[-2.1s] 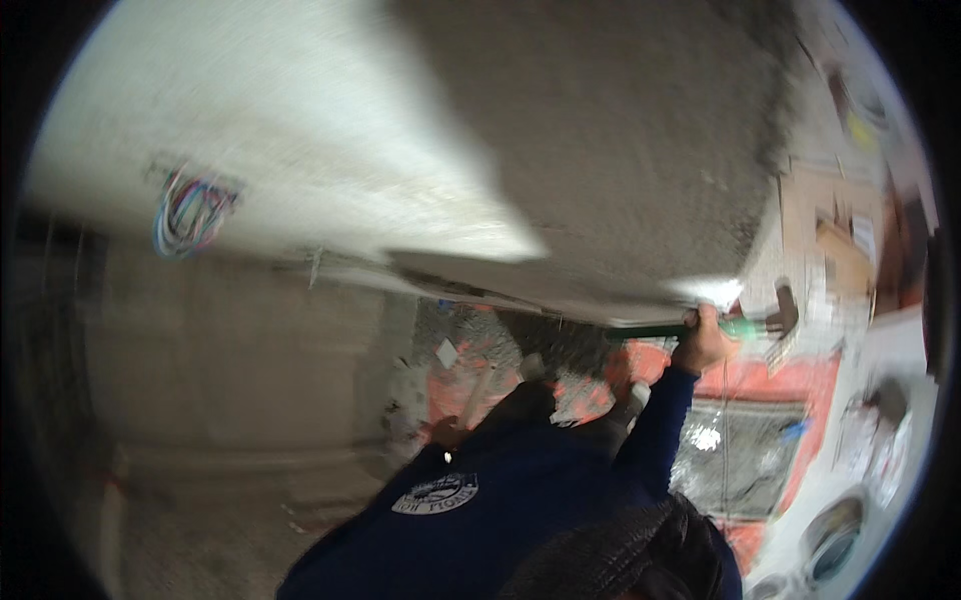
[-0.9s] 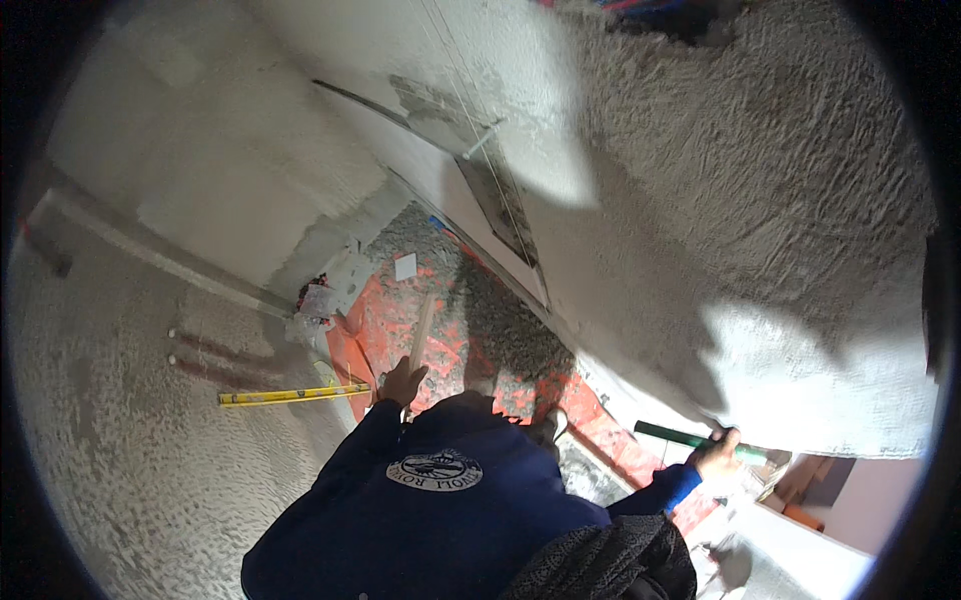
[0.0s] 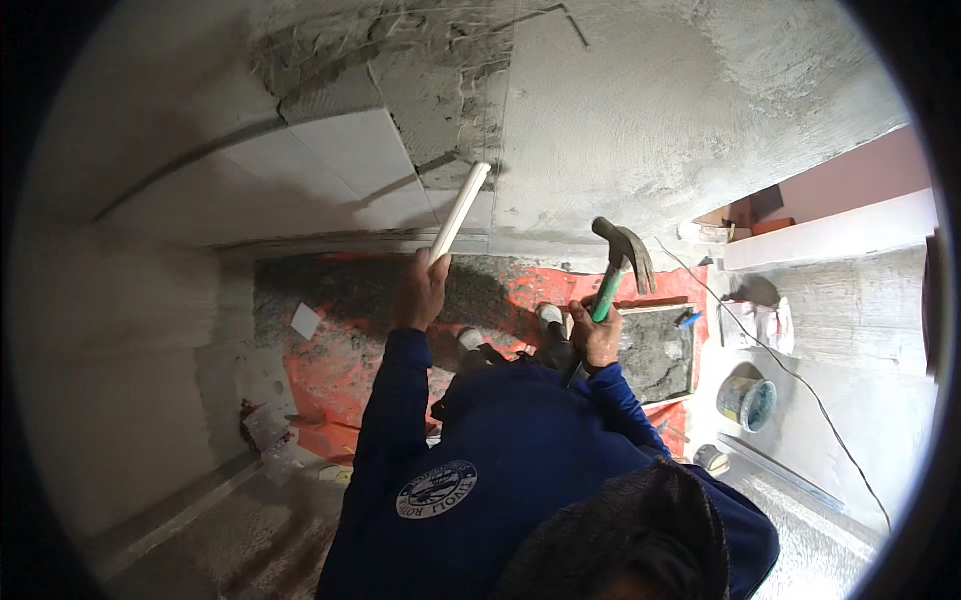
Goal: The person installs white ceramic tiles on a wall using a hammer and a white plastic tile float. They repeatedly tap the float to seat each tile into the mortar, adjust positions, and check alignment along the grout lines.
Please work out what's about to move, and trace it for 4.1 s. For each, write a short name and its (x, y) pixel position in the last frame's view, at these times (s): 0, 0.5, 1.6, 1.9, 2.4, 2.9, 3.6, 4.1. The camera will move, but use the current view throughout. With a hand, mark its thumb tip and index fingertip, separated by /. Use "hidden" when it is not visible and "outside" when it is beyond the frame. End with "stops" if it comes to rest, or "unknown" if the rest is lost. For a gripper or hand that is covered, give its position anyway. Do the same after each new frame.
green-handled claw hammer: (608, 288) (593, 246) (518, 185) (574, 230) (600, 223) (540, 191) (543, 178) (564, 216)
long white plastic pipe (tile float): (434, 262) (453, 245) (463, 237) (488, 265) (477, 245) (482, 241) (484, 243) (483, 257)
left hand: (446, 255)/(435, 255) (462, 237)/(458, 246) (469, 234)/(466, 246) (493, 252)/(478, 260) (487, 240)/(475, 252) (488, 237)/(485, 249) (489, 230)/(490, 247) (491, 246)/(485, 260)
right hand: (573, 301)/(577, 304) (547, 262)/(548, 243) (518, 214)/(518, 215) (559, 251)/(554, 246) (563, 236)/(560, 228) (538, 216)/(538, 213) (532, 205)/(533, 203) (548, 237)/(548, 235)

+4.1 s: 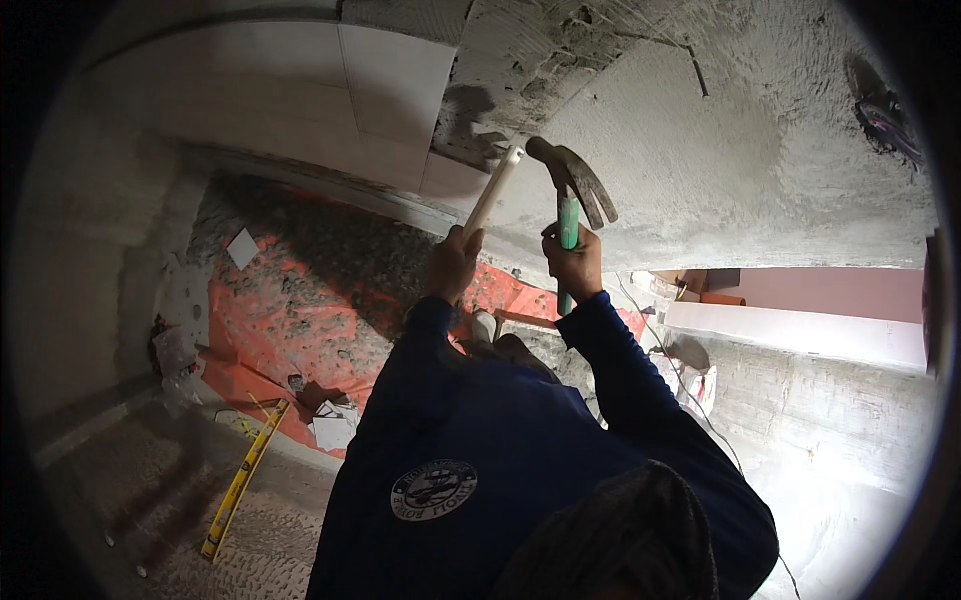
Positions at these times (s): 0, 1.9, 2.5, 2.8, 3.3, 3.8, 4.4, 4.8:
green-handled claw hammer: (568, 225) (499, 207) (573, 259) (518, 205) (537, 225) (526, 209) (528, 210) (512, 200)
long white plastic pipe (tile float): (466, 237) (437, 234) (443, 227) (452, 225) (455, 230) (459, 227) (457, 227) (447, 226)
left hand: (480, 229)/(465, 240) (451, 231)/(436, 239) (452, 224)/(440, 231) (459, 227)/(445, 235) (463, 225)/(449, 234) (466, 227)/(453, 236) (465, 225)/(451, 234) (456, 227)/(445, 232)
right hand: (545, 240)/(545, 238) (493, 229)/(495, 234) (544, 259)/(545, 246) (503, 223)/(502, 224) (513, 222)/(511, 223) (505, 224)/(506, 228) (506, 221)/(507, 225) (498, 222)/(502, 228)

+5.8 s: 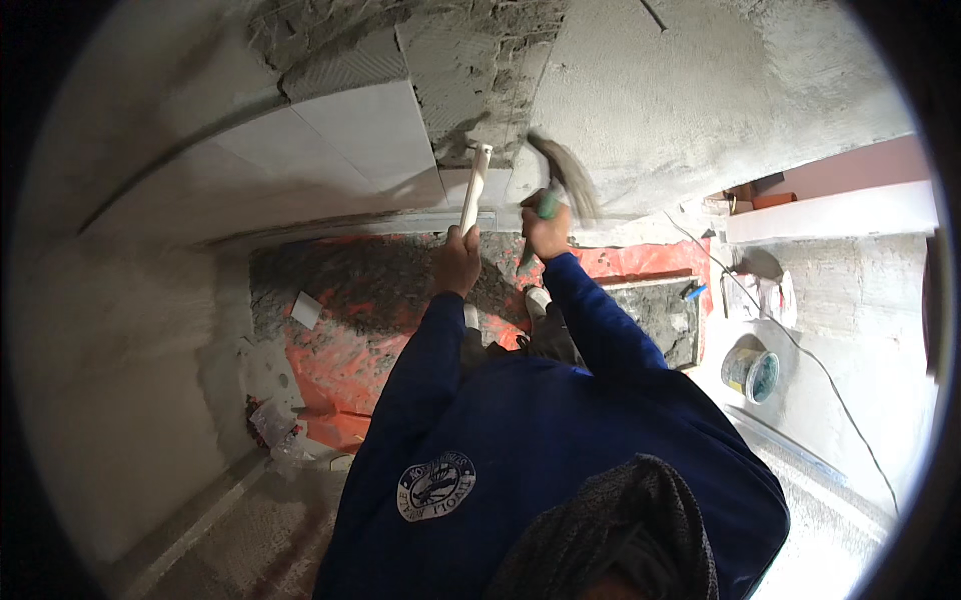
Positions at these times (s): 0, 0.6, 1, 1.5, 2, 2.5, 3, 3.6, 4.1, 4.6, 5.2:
green-handled claw hammer: (547, 207) (538, 201) (533, 193) (543, 207) (549, 225) (558, 280) (532, 264) (521, 234) (505, 220) (498, 247) (504, 240)
long white plastic pipe (tile float): (464, 231) (472, 231) (478, 227) (479, 236) (417, 234) (436, 230) (411, 159) (460, 95) (457, 88) (427, 126) (444, 104)
left hand: (473, 229)/(464, 239) (483, 226)/(474, 235) (485, 226)/(478, 235) (487, 226)/(479, 238) (431, 231)/(422, 231) (452, 230)/(434, 219) (440, 172)/(432, 155) (488, 134)/(485, 113) (479, 126)/(474, 108) (456, 144)/(443, 129) (465, 145)/(466, 122)
right hand: (525, 209)/(525, 208) (526, 212)/(526, 211) (517, 217)/(520, 223) (523, 213)/(523, 214) (532, 238)/(533, 245) (538, 286)/(545, 277) (530, 252)/(525, 253) (518, 225)/(520, 223) (497, 217)/(497, 218) (492, 241)/(494, 236) (497, 232)/(504, 229)

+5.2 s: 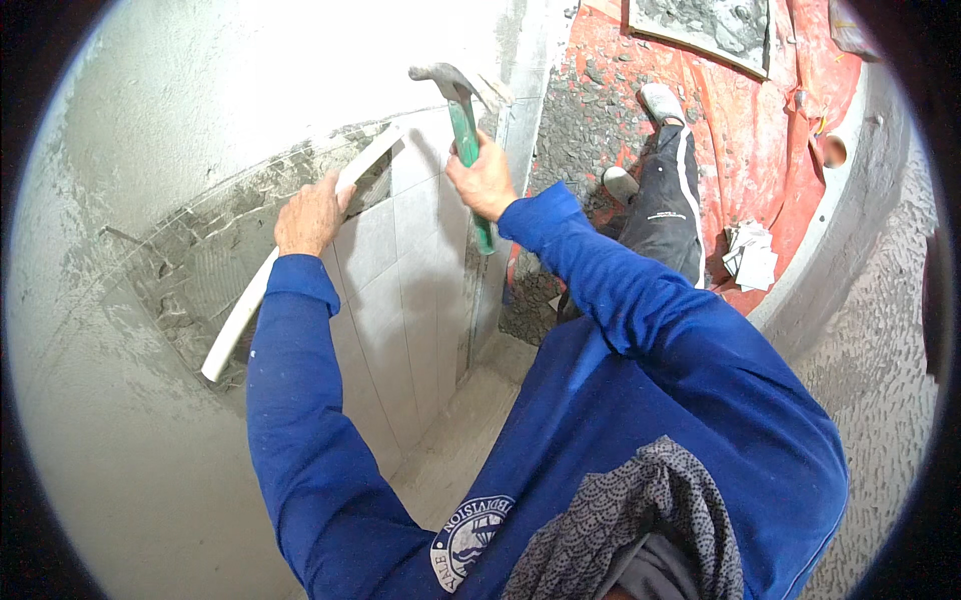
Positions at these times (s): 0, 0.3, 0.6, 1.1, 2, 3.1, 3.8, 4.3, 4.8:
green-handled claw hammer: (467, 147) (460, 165) (461, 145) (473, 153) (439, 134) (470, 177) (473, 172) (473, 154) (453, 200)
long white plastic pipe (tile float): (306, 216) (302, 214) (294, 206) (333, 226) (313, 223) (332, 248) (321, 227) (315, 236) (339, 253)
left hand: (349, 190)/(332, 183) (350, 187)/(331, 175) (346, 179)/(329, 173) (352, 203)/(339, 205) (351, 184)/(337, 188) (365, 216)/(342, 219) (351, 197)/(337, 207) (358, 205)/(334, 203) (373, 221)/(350, 223)
right hand: (452, 158)/(453, 146) (446, 179)/(447, 169) (452, 156)/(451, 152) (462, 171)/(465, 166) (431, 147)/(436, 141) (447, 186)/(455, 177) (454, 187)/(457, 180) (449, 170)/(450, 168) (440, 211)/(442, 213)

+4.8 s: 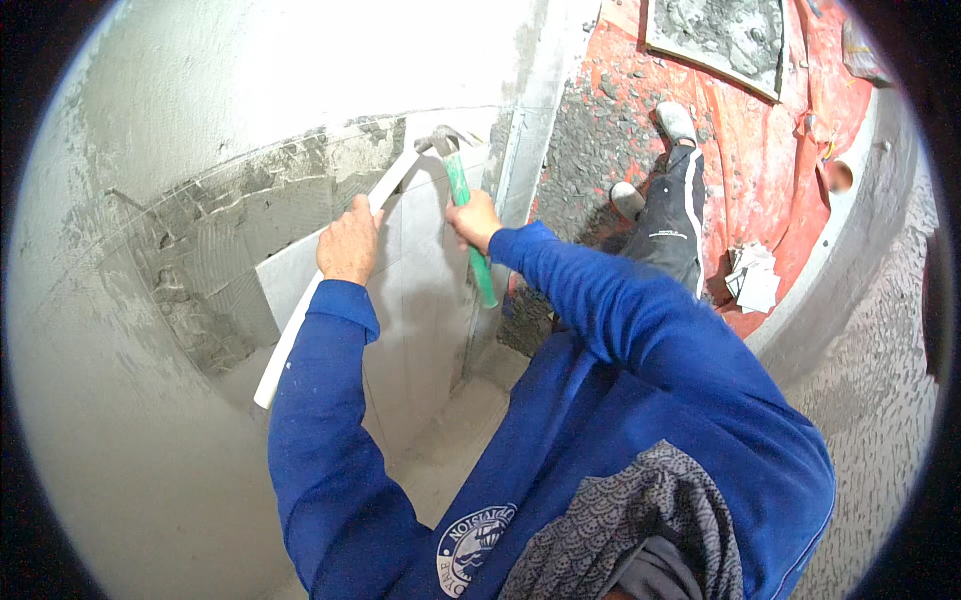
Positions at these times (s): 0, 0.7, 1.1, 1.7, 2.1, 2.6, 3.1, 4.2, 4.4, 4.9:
green-handled claw hammer: (463, 201) (489, 179) (478, 153) (466, 159) (459, 166) (459, 144) (507, 164) (451, 163) (456, 144) (476, 162)
long white plastic pipe (tile float): (344, 244) (331, 228) (324, 234) (315, 211) (315, 210) (317, 215) (361, 252) (318, 223) (318, 224) (324, 230)
left hand: (381, 216)/(358, 215) (359, 202)/(346, 217) (362, 201)/(344, 208) (359, 185)/(342, 199) (360, 183)/(336, 192) (362, 191)/(345, 191) (376, 232)/(363, 232) (355, 200)/(337, 208) stops
right hand: (449, 211)/(450, 213) (475, 201)/(477, 196) (457, 174)/(459, 167) (451, 171)/(453, 167) (446, 165)/(448, 166) (445, 164)/(449, 162) (493, 184)/(499, 178) (447, 182)/(452, 179) (446, 161)/(452, 166) (470, 178)/(474, 174)

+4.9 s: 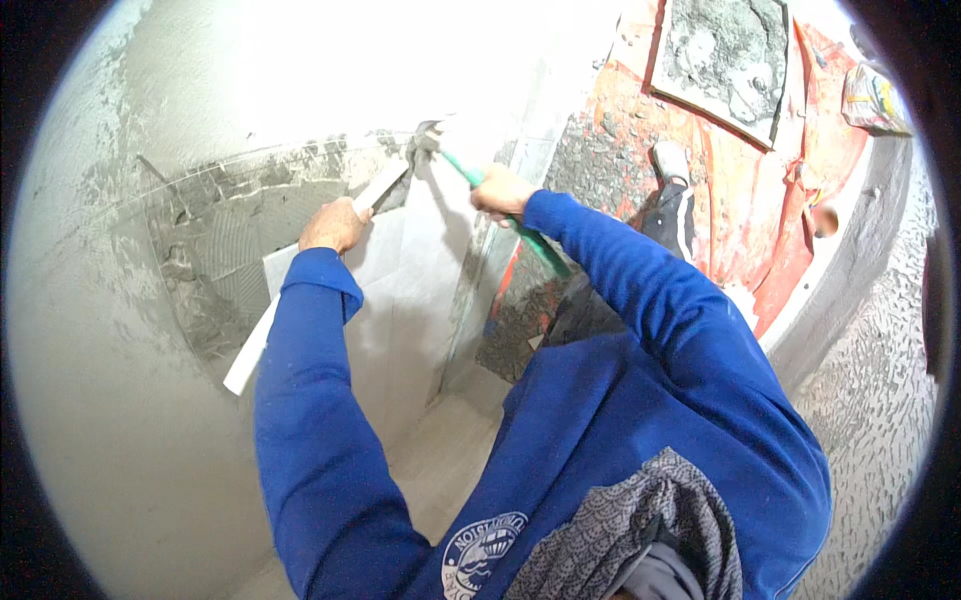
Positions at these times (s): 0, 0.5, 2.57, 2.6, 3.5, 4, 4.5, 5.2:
green-handled claw hammer: (480, 186) (609, 194) (679, 148) (677, 148) (727, 127) (714, 131) (607, 110) (498, 146)
long white plastic pipe (tile float): (329, 232) (437, 256) (462, 251) (462, 247) (464, 253) (453, 267) (459, 254) (475, 218)
left hand: (368, 211)/(350, 214) (445, 233)/(431, 235) (466, 248)/(456, 250) (467, 239)/(458, 240) (464, 244)/(453, 242) (461, 249)/(445, 247) (466, 236)/(448, 230) (477, 208)/(464, 213)
right hand: (474, 200)/(477, 197) (597, 216)/(602, 212) (684, 165)/(687, 162) (682, 165)/(685, 163) (730, 148)/(735, 146) (717, 154)/(723, 150) (609, 143)/(607, 134) (493, 179)/(493, 173)

